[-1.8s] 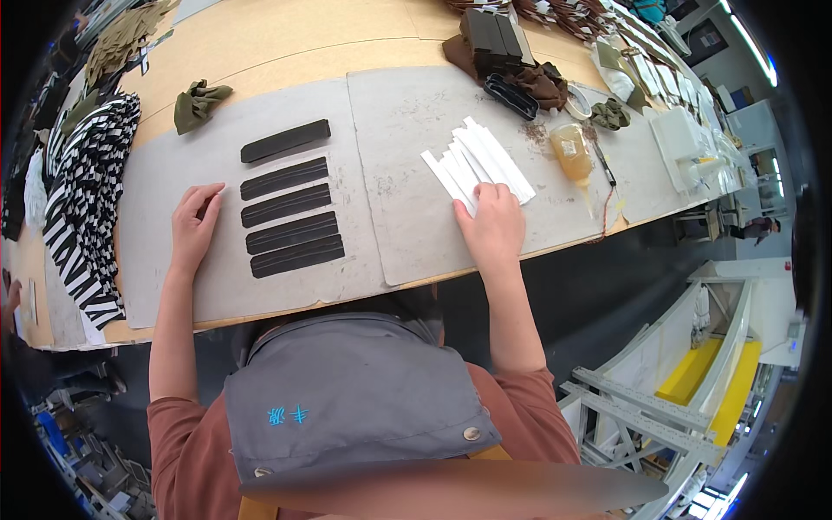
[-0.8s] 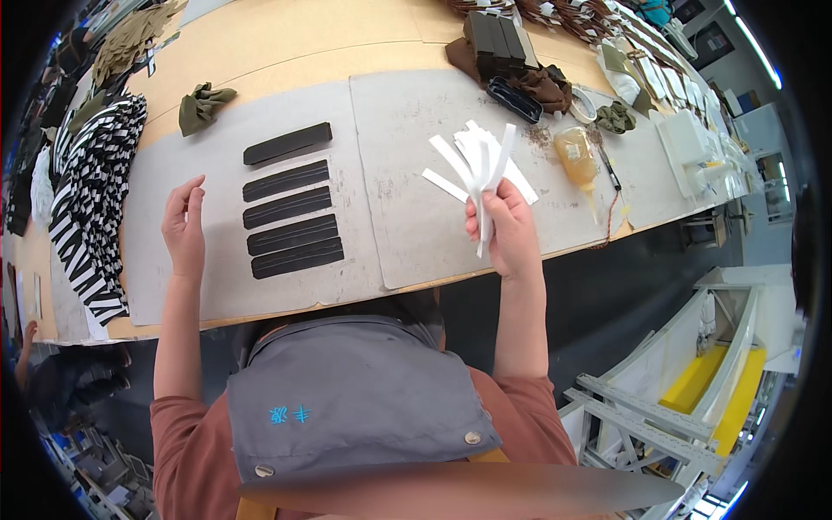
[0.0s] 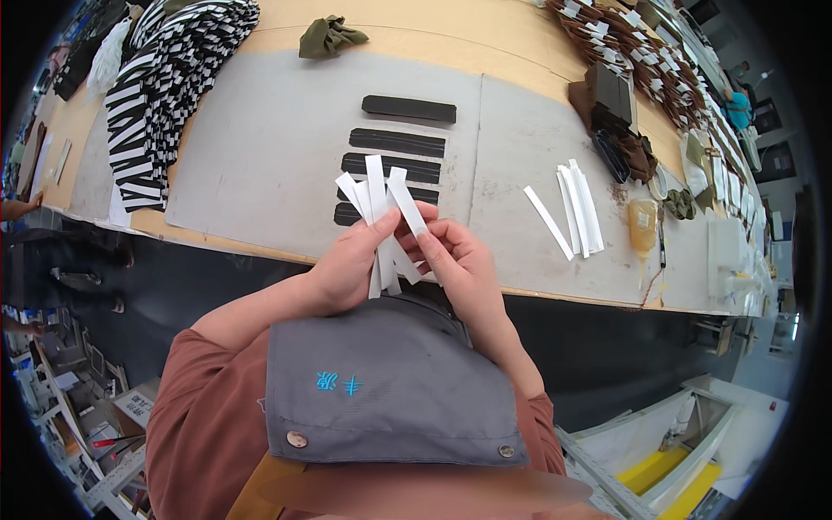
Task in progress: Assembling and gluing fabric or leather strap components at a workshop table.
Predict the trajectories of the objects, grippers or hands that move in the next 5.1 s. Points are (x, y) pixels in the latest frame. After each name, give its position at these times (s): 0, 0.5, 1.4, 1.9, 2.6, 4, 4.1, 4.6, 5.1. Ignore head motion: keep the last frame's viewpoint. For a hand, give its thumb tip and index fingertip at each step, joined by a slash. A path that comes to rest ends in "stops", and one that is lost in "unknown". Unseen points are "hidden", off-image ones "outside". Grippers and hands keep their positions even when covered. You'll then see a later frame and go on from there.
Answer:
bunch of white strips: (378, 218) (355, 290) (329, 257) (331, 256) (330, 254) (371, 267) (389, 266) (397, 257) (398, 256)
white strip: (408, 208) (404, 288) (372, 224) (371, 223) (385, 227) stops
left hand: (392, 206)/(430, 212) (364, 285)/(376, 274) (323, 250)/(344, 232) (322, 251)/(344, 229) (316, 252)/(342, 224) (356, 261)/(386, 239) (374, 257)/(405, 238) (379, 255)/(413, 230) (378, 256)/(414, 227)
right hand: (418, 236)/(411, 238) (397, 269)/(388, 274) (370, 221)/(380, 221) (371, 221)/(381, 219) (420, 230)/(430, 232) (437, 263)/(439, 243) (435, 265)/(433, 241) stops

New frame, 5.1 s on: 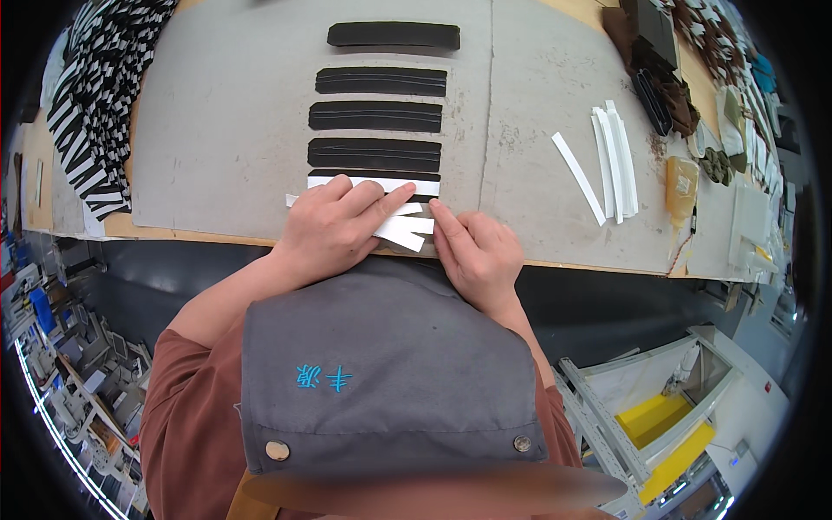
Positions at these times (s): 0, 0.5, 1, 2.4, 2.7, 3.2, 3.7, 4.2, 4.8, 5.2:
bunch of white strips: (393, 226) (359, 247) (322, 238) (291, 209) (325, 239) (319, 261) (314, 208) (314, 204) (316, 200) (313, 196)
white strip: hidden hidden hidden (452, 217) (384, 232) (387, 239) (373, 167) (373, 165) (395, 169) (389, 167)
left hand: (370, 223)/(410, 188) (341, 237)/(368, 207) (312, 235)/(326, 200) (296, 207)/(339, 222) (344, 243)/(346, 234) (307, 236)/(328, 219) (300, 201)/(318, 173) (299, 202)/(318, 166) (288, 208)/(317, 164) (293, 205)/(316, 162)
right hand: (437, 229)/(435, 203) (438, 231)/(442, 195) (347, 237)/(337, 187) (428, 220)/(431, 218) (363, 248)/(370, 235) (359, 229)/(364, 230) (345, 161)/(361, 161) (345, 156)/(362, 157) (407, 160)/(426, 165) (411, 157)/(430, 160)

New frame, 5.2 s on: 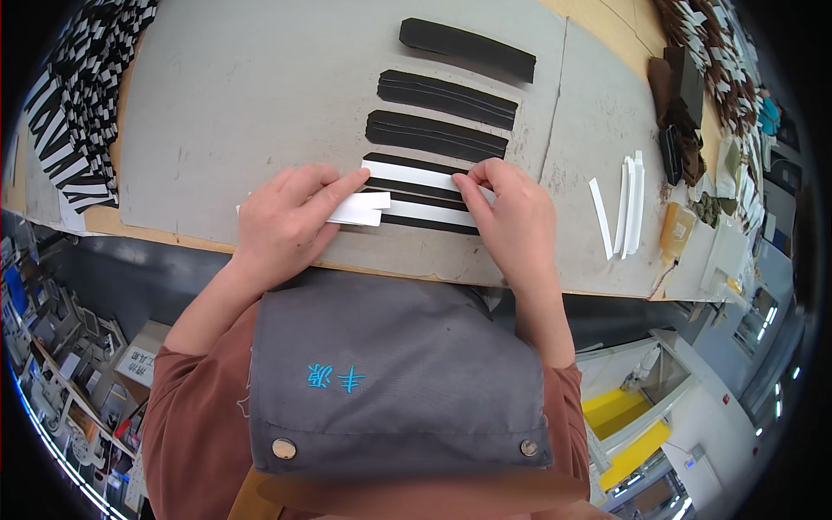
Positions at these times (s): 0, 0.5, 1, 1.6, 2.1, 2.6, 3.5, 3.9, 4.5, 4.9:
bunch of white strips: (351, 208) (347, 208) (435, 231) (440, 217) (440, 215) (362, 244) (360, 225) (353, 224) (346, 219) (329, 211)
left hand: (323, 213)/(361, 173) (319, 211)/(359, 171) (399, 223)/(458, 196) (417, 214)/(462, 184) (414, 216)/(464, 184) (341, 234)/(374, 207) (329, 227)/(371, 188) (323, 226)/(366, 187) (312, 219)/(359, 182) (321, 206)/(352, 180)
right hand: (460, 180)/(476, 184) (469, 178)/(493, 179) (475, 235)/(490, 211) (468, 233)/(483, 206) (465, 235)/(484, 199) (455, 232)/(481, 192) (427, 232)/(448, 190) (482, 234)/(511, 207) (576, 287)/(566, 248) (511, 273)/(525, 272)

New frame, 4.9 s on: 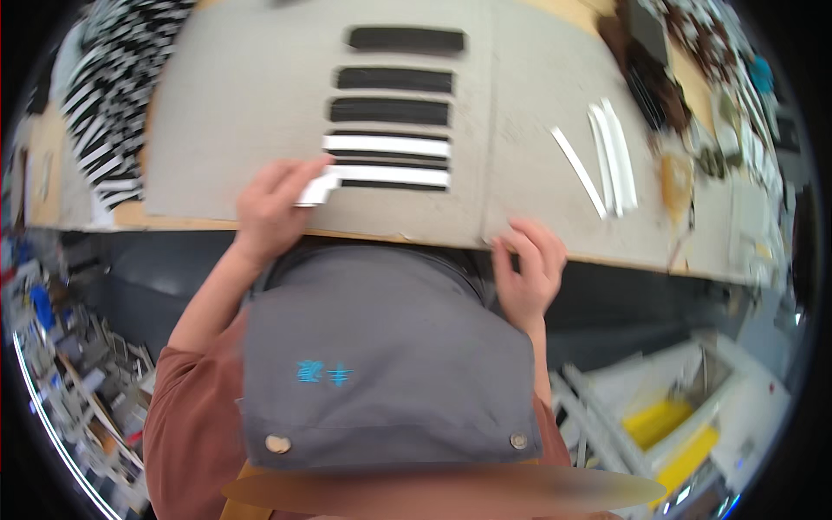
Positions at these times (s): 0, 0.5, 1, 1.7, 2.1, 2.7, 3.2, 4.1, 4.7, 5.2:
bunch of white strips: (316, 190) (357, 194) (386, 214) (408, 197) (343, 183) (335, 166) (338, 172) (341, 172) (339, 164) (335, 163)
white strip: hidden hidden (444, 205) (472, 195) (411, 182) (399, 186) (404, 145) (395, 141) (410, 142) (410, 144)
left hand: (311, 188)/(331, 161) (361, 202)/(368, 188) (377, 211)/(407, 233) (410, 220)/(421, 231) (363, 196)/(373, 203) (358, 178)/(362, 192) (323, 157)/(342, 138) (339, 158)/(346, 141) (316, 168)/(347, 128) (317, 166)/(345, 126)
right hand: (495, 244)/(506, 237) (489, 246)/(479, 220) (425, 213)/(417, 202) (476, 178)/(461, 180) (388, 198)/(393, 218) (392, 184)/(398, 196) (383, 126)/(395, 133) (370, 121)/(388, 125) (397, 121)/(417, 125) (426, 124)/(442, 129)

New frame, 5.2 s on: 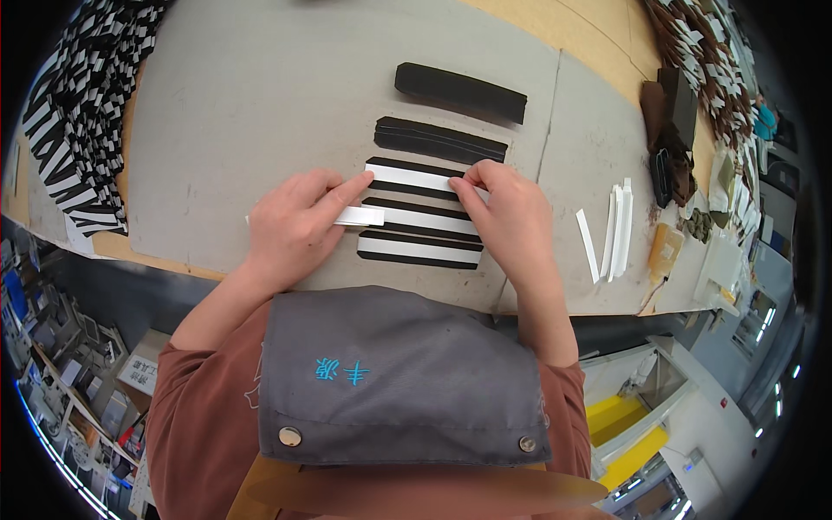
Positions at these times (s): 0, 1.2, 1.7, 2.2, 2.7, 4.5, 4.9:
bunch of white strips: (354, 216) (433, 226) (432, 224) (344, 232) (346, 234) (365, 200) (364, 193)
white strip: hidden hidden hidden hidden hidden (437, 218) (422, 153)
left hand: (329, 212)/(368, 175) (411, 213)/(456, 189) (405, 210)/(454, 187) (327, 213)/(357, 187) (346, 219)/(364, 192) (392, 212)/(388, 217) (355, 174)/(376, 154)
right hand: (458, 181)/(473, 187) (469, 235)/(481, 208) (463, 234)/(481, 199) (443, 235)/(462, 190) (399, 232)/(402, 182) (419, 222)/(421, 218) (417, 148)/(427, 152)

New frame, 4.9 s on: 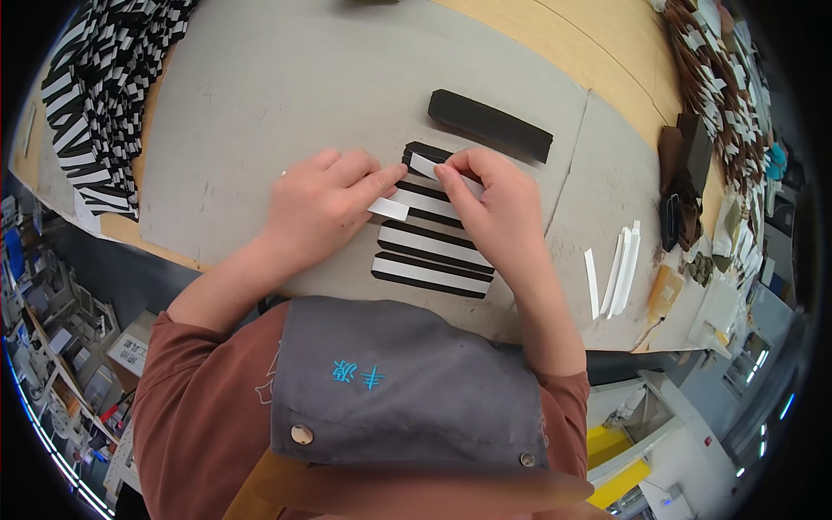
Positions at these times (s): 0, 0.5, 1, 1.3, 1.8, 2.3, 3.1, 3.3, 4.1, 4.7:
bunch of white strips: (383, 208) (384, 204) (386, 196) (380, 194) (377, 192) (381, 208) (440, 206) (400, 194) (592, 263) (573, 251)
white strip: (446, 174) (443, 161) (446, 166) (460, 168) (458, 167) (476, 168) stops
left hand: (376, 188)/(400, 170) (379, 184)/(402, 164) (364, 188)/(404, 157) (354, 183)/(399, 156) (350, 181)/(397, 155) (374, 179)/(410, 160) (414, 199)/(473, 174) (386, 190)/(426, 159) (458, 220)/(480, 154) (476, 210)/(494, 145)
right hand: (443, 170)/(451, 174) (436, 156)/(451, 159) (440, 161)/(458, 168) (493, 175)/(504, 181) (493, 175)/(506, 182) (522, 210)/(547, 212) (485, 232)/(512, 195) (486, 230)/(513, 196) (580, 277)/(563, 269) (563, 267)/(549, 259)

